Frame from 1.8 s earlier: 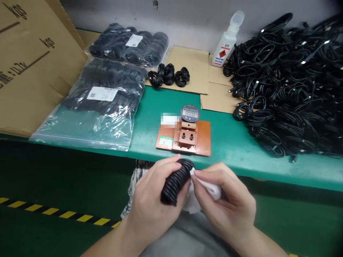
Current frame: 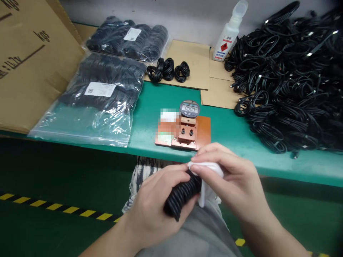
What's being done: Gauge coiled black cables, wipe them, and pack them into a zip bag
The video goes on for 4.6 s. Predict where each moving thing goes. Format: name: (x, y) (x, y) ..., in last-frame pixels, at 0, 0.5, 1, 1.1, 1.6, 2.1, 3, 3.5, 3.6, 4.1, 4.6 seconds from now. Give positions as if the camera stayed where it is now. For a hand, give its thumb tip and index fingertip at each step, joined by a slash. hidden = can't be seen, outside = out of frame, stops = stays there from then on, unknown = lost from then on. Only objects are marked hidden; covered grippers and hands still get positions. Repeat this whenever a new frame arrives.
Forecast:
bunch of coiled black cables: (182, 193) (181, 188) (172, 181) (170, 174) (179, 178) (178, 175) (178, 180) (184, 182) (179, 180) (183, 181) (180, 190)
white wiping cloth: (206, 173) (210, 191) (193, 169) (190, 173) (196, 180) (191, 176) (187, 174) (197, 175) (187, 175) (190, 179) (191, 184)
left hand: (190, 195)/(193, 181) (189, 192)/(189, 176) (187, 186)/(181, 167) (185, 186)/(178, 165) (193, 197)/(187, 167) (195, 189)/(185, 162) (199, 205)/(193, 157) (201, 198)/(196, 158) (200, 198)/(192, 157) (198, 198)/(189, 152) (195, 202)/(169, 140)
right hand: (194, 167)/(191, 167) (206, 194)/(197, 194) (202, 187)/(187, 181) (203, 196)/(185, 195) (208, 194)/(193, 193) (199, 187)/(183, 184) (190, 206)/(172, 202) (200, 179)/(186, 177) (201, 198)/(182, 196) (195, 207)/(176, 206) (192, 185)/(176, 182)

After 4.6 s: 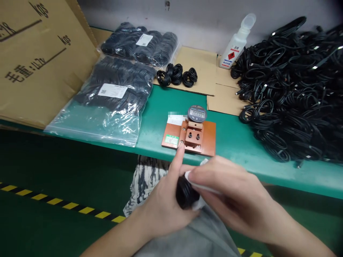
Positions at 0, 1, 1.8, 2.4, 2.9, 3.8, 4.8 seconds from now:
bunch of coiled black cables: (187, 191) (186, 180) (183, 174) (178, 165) (172, 165) (173, 163) (170, 164)
white wiping cloth: (199, 186) (212, 169) (214, 154) (212, 171) (196, 180) (210, 179) (207, 167)
left hand: (200, 204)/(179, 143) (197, 188)/(181, 144) (198, 187)/(185, 147) (192, 174)/(177, 141) (184, 169)/(172, 142) (187, 167)/(173, 140) (183, 167)/(169, 139)
right hand: (200, 187)/(186, 182) (213, 173)/(200, 165) (212, 158)/(209, 147) (209, 172)/(208, 164) (193, 166)/(186, 159) (211, 170)/(211, 165) (209, 152)/(210, 147)

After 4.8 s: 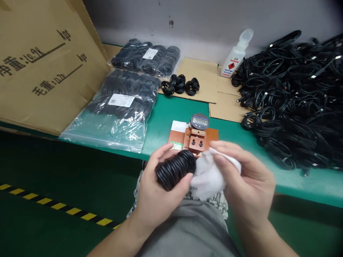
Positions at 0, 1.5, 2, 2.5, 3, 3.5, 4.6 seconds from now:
bunch of coiled black cables: (176, 170) (178, 171) (181, 176) (172, 172) (171, 173) (167, 170) (162, 168)
white wiping cloth: (211, 173) (203, 178) (207, 181) (217, 181) (203, 170) (213, 186) (310, 105)
left hand: (188, 173)/(174, 145) (191, 176)/(179, 146) (192, 185)/(185, 151) (185, 185)/(176, 148) (184, 190)/(178, 155) (167, 172)/(173, 150) (167, 163)/(163, 146)
right hand: (213, 159)/(214, 154) (203, 178)/(202, 170) (199, 182)/(197, 178) (213, 176)/(216, 171) (197, 166)/(192, 157) (205, 178)/(200, 168) (342, 104)/outside

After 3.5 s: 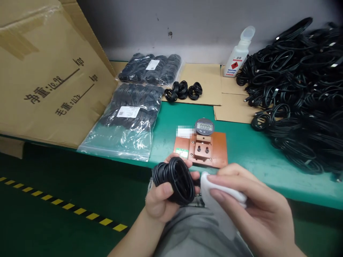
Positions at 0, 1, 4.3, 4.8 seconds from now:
bunch of coiled black cables: (174, 181) (169, 177) (159, 199) (166, 199)
white wiping cloth: (220, 200) (323, 104) (274, 108) (274, 108)
left hand: (173, 183)/(179, 158) (172, 173)/(169, 155) (157, 189)/(161, 179) (134, 150)/(143, 144)
right hand: (211, 189)/(204, 180) outside (168, 198)/(153, 181) unknown

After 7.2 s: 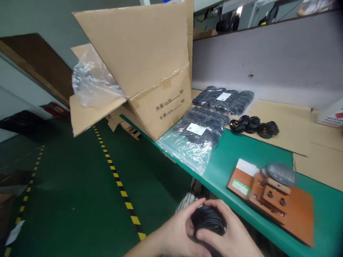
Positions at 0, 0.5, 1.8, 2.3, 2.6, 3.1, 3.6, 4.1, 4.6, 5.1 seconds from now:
bunch of coiled black cables: (208, 223) (190, 206) (175, 152) (185, 151) (191, 151) (201, 150) stops
clear zip bag partly filled with cables: (193, 138) (193, 138) (193, 133) stops
left hand: outside/(209, 201) (196, 222)/(195, 191) (180, 152)/(177, 138) (190, 155)/(193, 141) (189, 152)/(193, 140) (195, 157)/(205, 145) (192, 156)/(198, 138) (189, 156)/(195, 137) (200, 157)/(206, 143) (201, 162)/(210, 151)
right hand: (202, 228)/(201, 207) (190, 196)/(187, 190) (179, 149)/(179, 155) (181, 152)/(182, 156) (181, 151)/(181, 154) (202, 168)/(199, 168) (203, 166)/(198, 169) (203, 168)/(198, 170) stops

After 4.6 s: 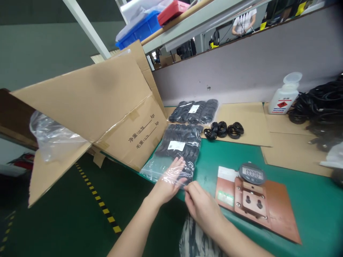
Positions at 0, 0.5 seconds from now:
left hand: (185, 178)/(187, 162) (188, 183)/(193, 168)

